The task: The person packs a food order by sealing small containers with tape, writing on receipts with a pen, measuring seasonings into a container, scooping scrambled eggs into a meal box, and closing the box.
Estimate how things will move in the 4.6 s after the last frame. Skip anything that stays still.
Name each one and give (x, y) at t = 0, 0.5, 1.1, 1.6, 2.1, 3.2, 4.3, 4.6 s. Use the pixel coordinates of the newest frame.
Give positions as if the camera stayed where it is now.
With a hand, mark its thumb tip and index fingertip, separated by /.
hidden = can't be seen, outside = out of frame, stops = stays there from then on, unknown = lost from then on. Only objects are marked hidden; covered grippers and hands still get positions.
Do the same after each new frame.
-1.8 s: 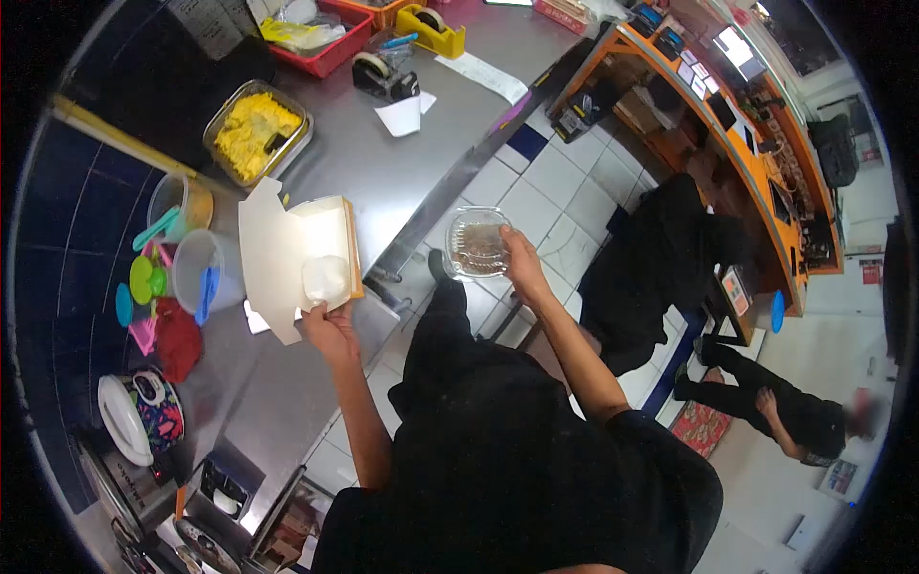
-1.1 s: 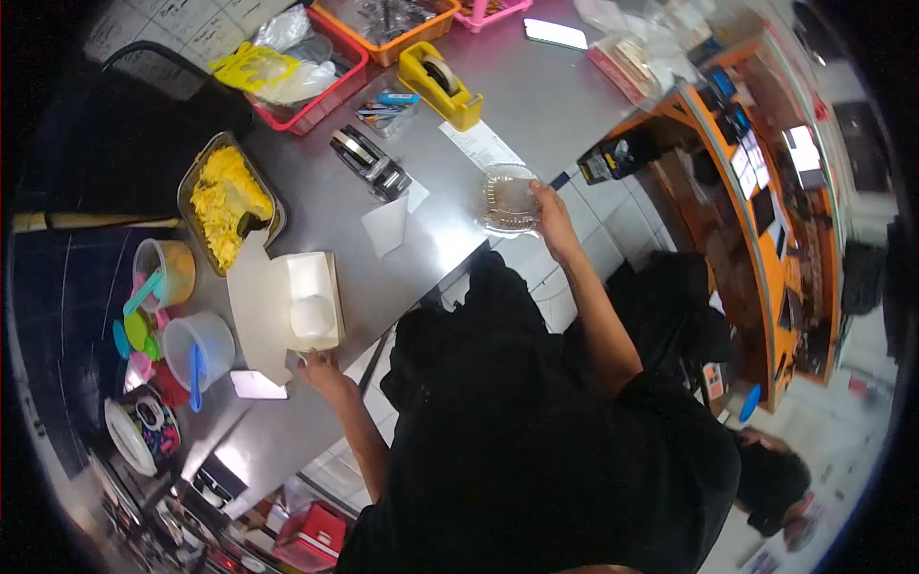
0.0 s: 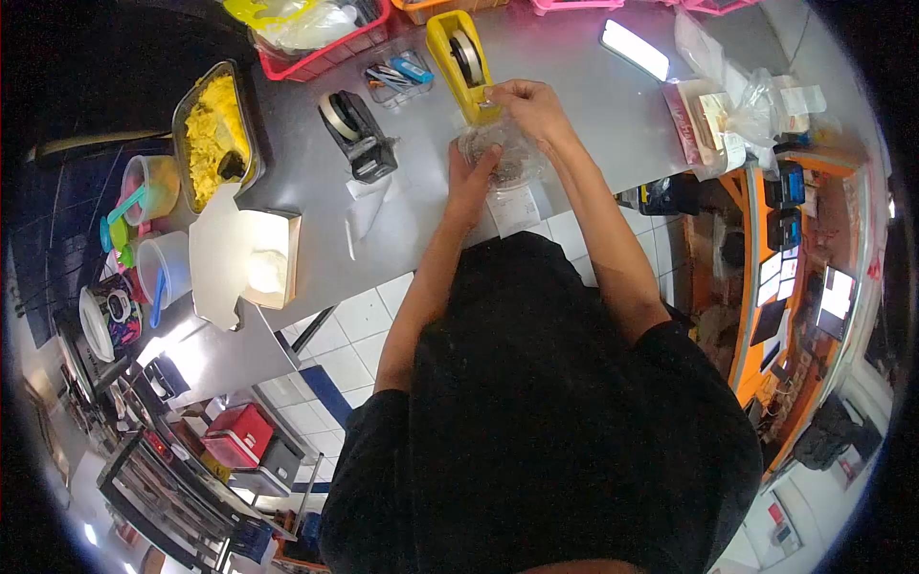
clear plastic clamshell container: (500, 154) (507, 152) (507, 150) (503, 150) (511, 202) (507, 222) (577, 127) (577, 127)
short paper receipt: (366, 205) (366, 205) (366, 205) (366, 205) (366, 205) (366, 205) (348, 212) (370, 214)
left hand: (495, 146)/(480, 134) (496, 144)/(483, 134) (494, 144)/(482, 134) (495, 145)/(482, 131) (506, 200)/(492, 179) (510, 231)/(493, 182) (340, 221)/(307, 214) (371, 253)/(364, 230)
right hand: (488, 91)/(487, 96) (536, 231)/(537, 231) (519, 185)/(521, 179) (525, 124)/(515, 131) (520, 135)/(511, 137) (514, 185)/(501, 184) (593, 133)/(608, 130) (420, 111)/(428, 103)

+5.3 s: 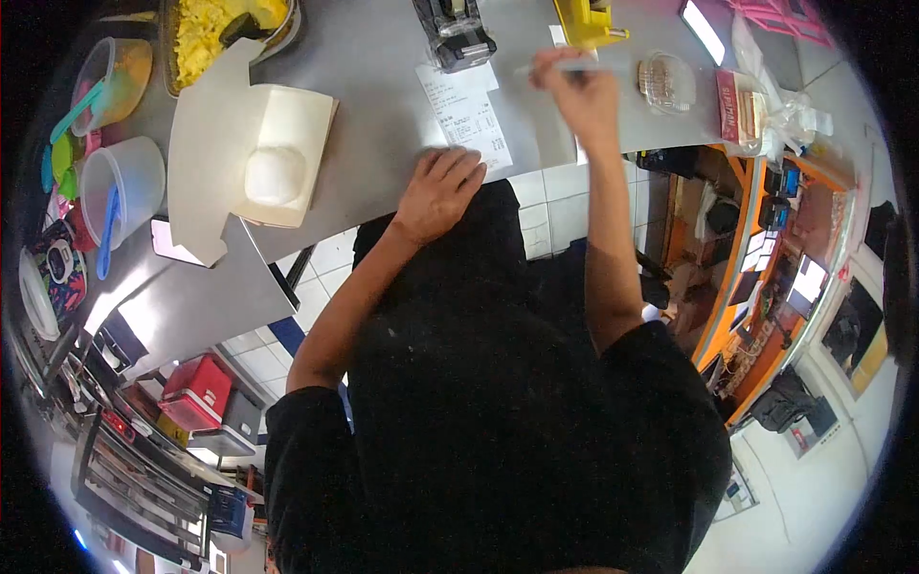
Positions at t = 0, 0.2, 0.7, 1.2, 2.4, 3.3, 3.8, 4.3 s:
clear plastic clamshell container: (666, 82) (666, 82) (666, 82) (666, 82) (675, 95) (668, 71) (670, 63) (674, 109)
short paper receipt: (467, 121) (467, 123) (462, 118) (463, 119) (423, 97) stops
thin pen: (577, 66) (546, 124) (529, 132) (527, 134) (526, 75) stops
left hand: (470, 187)/(481, 168) (467, 189)/(477, 170) (468, 188)/(478, 170) (468, 189)/(478, 171) (669, 111)/(704, 71) (678, 96)/(669, 42) (674, 89)/(668, 35) (665, 136)/(679, 66)
right hand: (540, 63)/(540, 64) (516, 121)/(519, 117) (491, 133)/(500, 129) (490, 136)/(500, 130) (662, 116)/(665, 110) (662, 95)/(669, 96) (682, 96)/(680, 95) (692, 146)/(688, 147)

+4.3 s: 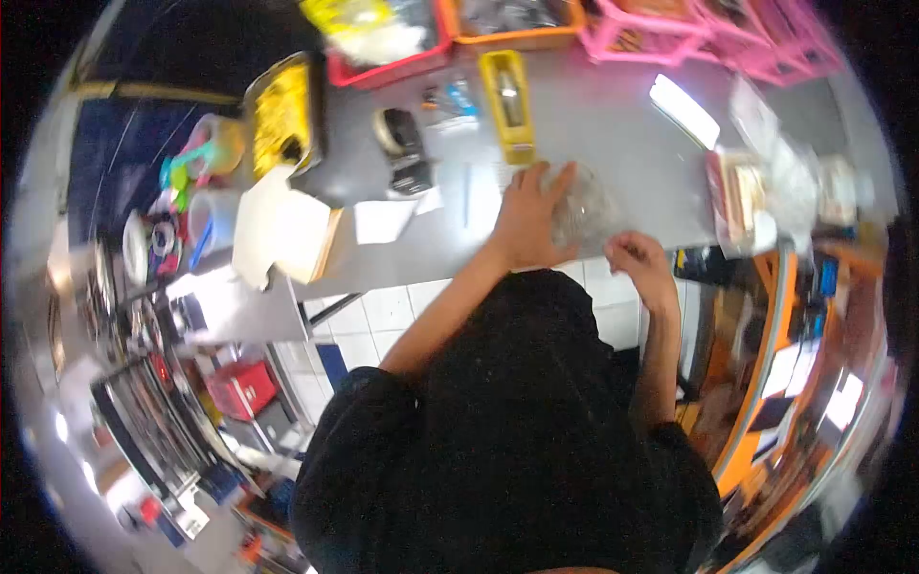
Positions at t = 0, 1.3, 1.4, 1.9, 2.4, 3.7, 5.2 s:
clear plastic clamshell container: (583, 211) (308, 324) (275, 337) (221, 294) (215, 286) stops
translucent blue seasoning jar: hidden hidden hidden (146, 224) (153, 202) (178, 254) (203, 239)
round teal lid: hidden hidden hidden (138, 219) (148, 197) (170, 249) (249, 308)
left hand: (568, 241)/(567, 164) (279, 366)/(273, 324) (231, 379)/(241, 340) (181, 322)/(196, 300) (190, 303)/(200, 294) (194, 260)/(185, 234) (168, 287)/(156, 276)
right hand: (605, 248)/(607, 250) (326, 303)/(330, 305) (289, 314)/(292, 312) (229, 287)/(237, 283) (159, 201)/(151, 181) (175, 268)/(168, 229) (164, 276)/(168, 274)

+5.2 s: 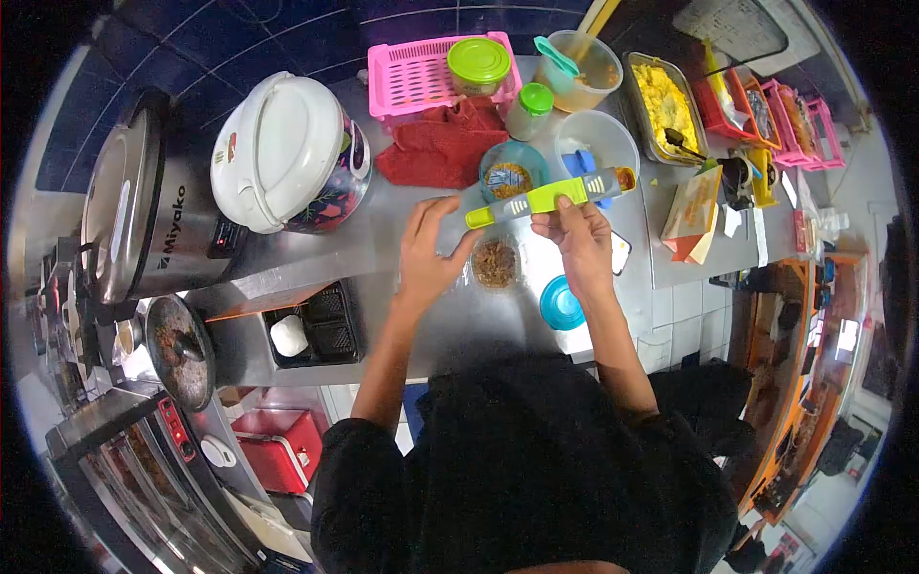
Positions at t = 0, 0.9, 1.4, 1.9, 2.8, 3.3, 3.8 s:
green and gray measuring spoon: (551, 197) (580, 223) (669, 337) (679, 441) (691, 462) (708, 385) (667, 333)
left hand: (476, 233)/(456, 197) (511, 227)/(513, 225) (628, 289)/(631, 283) (674, 404)/(678, 404) (687, 429)/(680, 432) (651, 337)/(660, 329) (606, 318)/(609, 312)
right hand: (564, 200)/(553, 200) (580, 225)/(572, 219) (672, 344)/(671, 334) (688, 457)/(690, 450) (694, 468)/(695, 464) (707, 386)/(703, 377) (658, 333)/(662, 324)

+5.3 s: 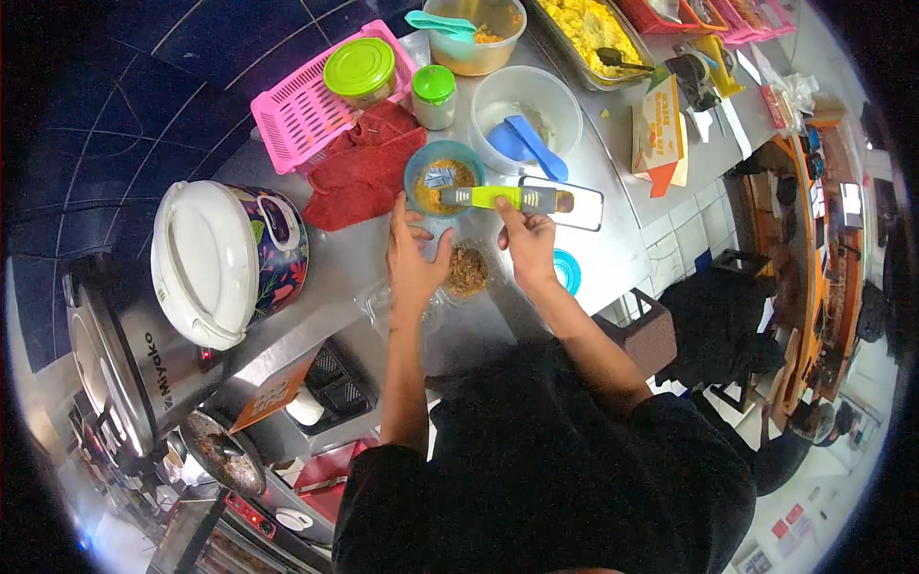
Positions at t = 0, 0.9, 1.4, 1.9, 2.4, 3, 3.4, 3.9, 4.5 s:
green and gray measuring spoon: (505, 198) (535, 266) (531, 281) (539, 286) (420, 260) (345, 201) (380, 238) stops
left hand: (449, 236)/(400, 194) (388, 292)/(367, 268) (393, 298)/(375, 273) (419, 306)/(407, 280) (398, 281)/(390, 257) (345, 239)/(332, 231) (377, 308)/(359, 284) (422, 307)/(408, 281) (495, 332)/(493, 300)
right hand: (498, 201)/(498, 223) (535, 270)/(539, 298) (525, 292)/(526, 292) (532, 301)/(528, 290) (426, 284)/(423, 277) (492, 268)/(499, 260) (495, 285)/(505, 269) (484, 292)/(495, 259) (489, 267)/(492, 254)

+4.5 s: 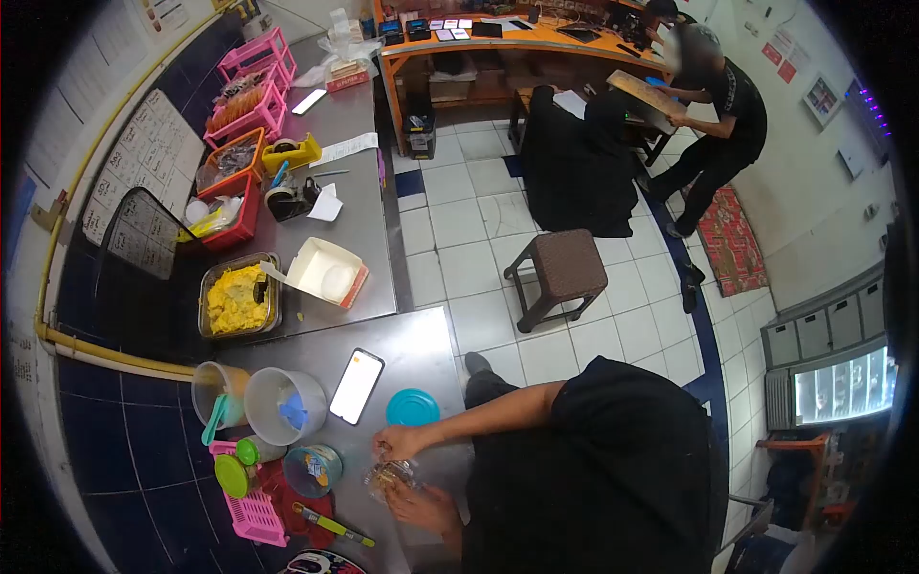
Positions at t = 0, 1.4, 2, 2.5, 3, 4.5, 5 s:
clear plastic clamshell container: (389, 479) (390, 487) (382, 491) (389, 486) (403, 424) (337, 146) (310, 163)
left hand: (425, 482)/(392, 480) (406, 505)/(415, 499) (399, 515)/(406, 509) (387, 505)/(379, 490) (404, 439)/(389, 429) (317, 141)/(326, 141) (299, 153)/(302, 154)
right hand: (382, 462)/(379, 452) (392, 475)/(397, 468) (390, 479)/(394, 477) (405, 472)/(412, 471) (398, 415)/(397, 399) (353, 129)/(354, 131) (321, 130)/(321, 133)

